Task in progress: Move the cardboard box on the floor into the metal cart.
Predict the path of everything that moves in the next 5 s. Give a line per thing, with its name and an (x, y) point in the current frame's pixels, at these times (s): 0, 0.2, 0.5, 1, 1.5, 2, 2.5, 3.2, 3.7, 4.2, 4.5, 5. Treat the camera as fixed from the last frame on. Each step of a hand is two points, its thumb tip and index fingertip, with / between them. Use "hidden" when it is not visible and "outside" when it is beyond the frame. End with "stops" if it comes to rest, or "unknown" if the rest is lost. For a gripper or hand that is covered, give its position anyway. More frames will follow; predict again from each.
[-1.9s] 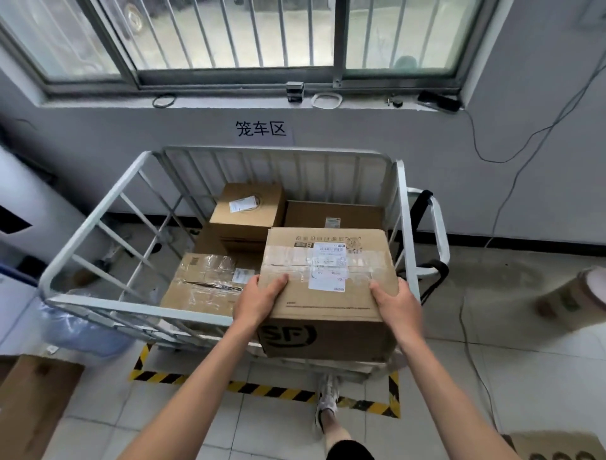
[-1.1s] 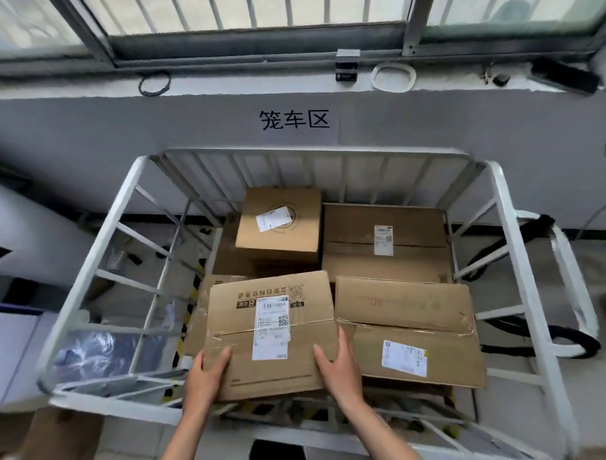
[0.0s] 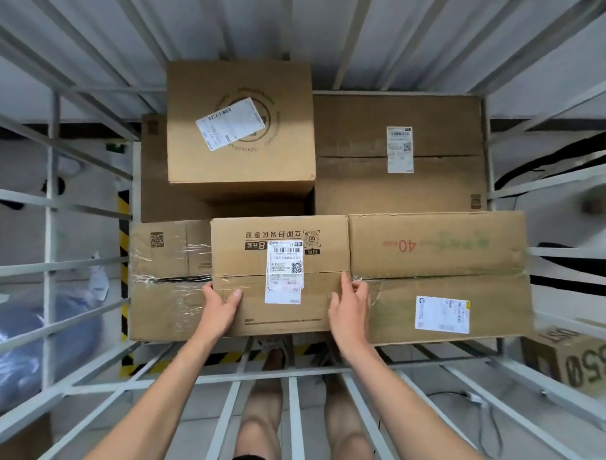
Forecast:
cardboard shoe box marked 350: (570, 359) (570, 359) (570, 359) (570, 359) (570, 359) (570, 359) (570, 359) (570, 359) (571, 357) (563, 337) (548, 328) (561, 330)
left hand: (239, 293)/(215, 285) (241, 289)/(208, 281) (288, 308)/(246, 279) (552, 417)/(534, 346) outside outside outside outside outside (595, 335)/(599, 312) (583, 314)/(578, 292) (600, 324)/(587, 293)
right hand: (335, 294)/(347, 273) (338, 294)/(345, 271) (353, 316)/(366, 279) outside outside outside outside outside (591, 382)/(589, 394) (605, 378)/outside (590, 368)/(599, 384) (604, 367)/outside

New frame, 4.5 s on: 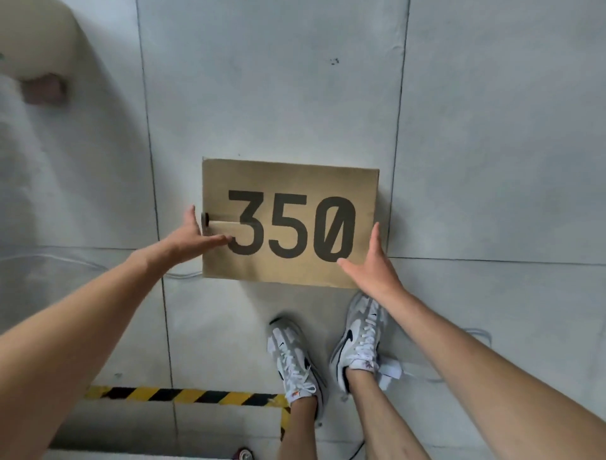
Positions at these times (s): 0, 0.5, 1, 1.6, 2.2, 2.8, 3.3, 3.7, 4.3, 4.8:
cardboard shoe box marked 350: (290, 223) (285, 223) (127, 317) hidden hidden hidden hidden outside outside outside
left hand: (230, 238)/(199, 210) (231, 253)/(184, 226) outside unknown
right hand: (337, 258)/(380, 218) (327, 256)/(375, 212) outside/(326, 155) unknown

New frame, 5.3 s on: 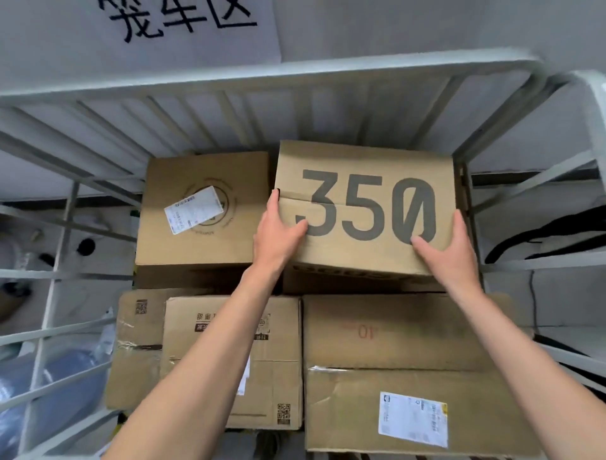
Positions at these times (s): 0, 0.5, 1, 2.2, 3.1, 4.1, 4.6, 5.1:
cardboard shoe box marked 350: (365, 209) (360, 239) (359, 239) (363, 236) stops
left hand: (306, 220)/(275, 189) (316, 270)/(288, 237) (314, 270)/(288, 237) outside (156, 278)/(144, 233) (202, 258)/(194, 210) (200, 275)/(194, 224) (237, 337)/(237, 267)
right hand: (414, 236)/(457, 209) (404, 263)/(440, 234) (406, 263)/(437, 236) outside (199, 324)/(228, 272) (218, 284)/(221, 226) (218, 293)/(221, 240) (233, 317)/(260, 270)

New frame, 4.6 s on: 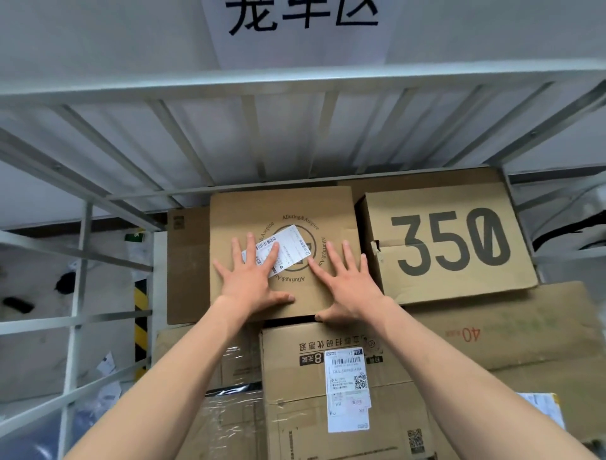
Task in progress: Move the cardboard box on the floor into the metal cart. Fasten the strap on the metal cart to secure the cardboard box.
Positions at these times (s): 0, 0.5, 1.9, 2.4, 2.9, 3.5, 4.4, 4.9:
left hand: (297, 296)/(275, 241) (408, 359)/(386, 280) outside outside outside unknown
right hand: (316, 314)/(310, 255) (399, 337)/(413, 280) outside outside outside unknown

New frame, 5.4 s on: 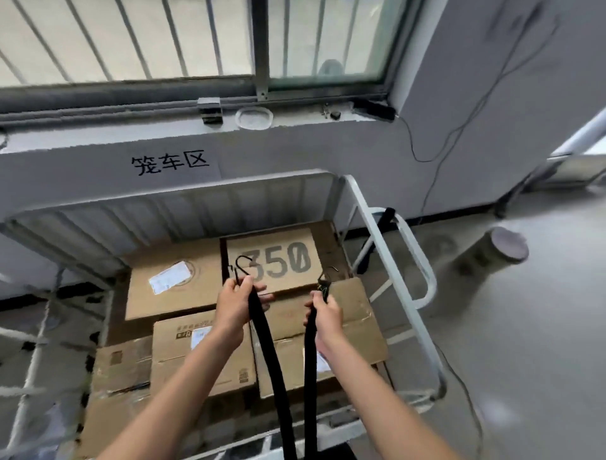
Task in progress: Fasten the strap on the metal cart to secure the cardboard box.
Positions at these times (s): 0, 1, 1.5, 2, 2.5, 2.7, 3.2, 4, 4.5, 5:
black strap with metal hooks: (276, 379) (359, 388) outside (134, 433) outside outside outside outside outside outside
left hand: (250, 276)/(254, 280) (281, 297)/(281, 302) (186, 327)/(194, 332) outside outside outside outside outside outside outside
right hand: (316, 296)/(311, 299) (371, 310)/(366, 306) (291, 342)/(284, 327) outside/(70, 452) outside outside outside outside outside outside

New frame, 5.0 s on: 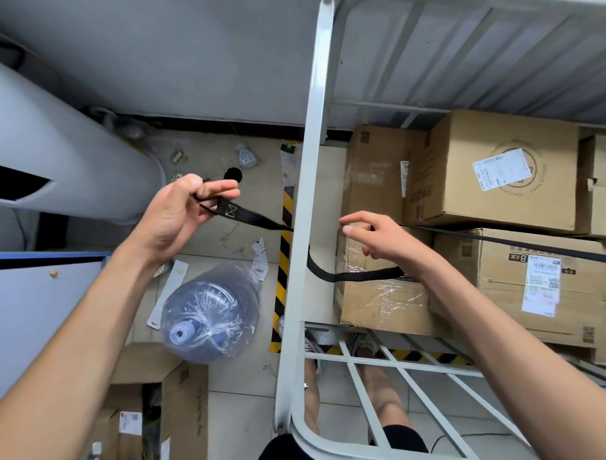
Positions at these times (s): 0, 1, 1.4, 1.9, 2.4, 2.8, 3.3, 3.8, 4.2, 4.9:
black strap with metal hooks: (365, 276) (331, 249) (380, 261) (383, 260) (392, 268) (437, 285) (490, 296) (422, 295) (472, 309) outside
left hand: (205, 185)/(201, 198) (243, 266)/(241, 268) (260, 287)/(267, 267) (274, 288)/(272, 278) (270, 259)/(282, 243) (324, 322)/(320, 306) (441, 329)/(427, 297) (393, 336)/(391, 352) (480, 343)/(480, 366) outside
right hand: (345, 226)/(339, 221) (344, 250)/(337, 247) (325, 268)/(318, 265) (318, 273)/(317, 274) (333, 287)/(333, 292) (368, 299)/(368, 301) (428, 303)/(411, 306) (446, 301)/(431, 302) (484, 265)/(437, 291) (533, 308)/(496, 325)

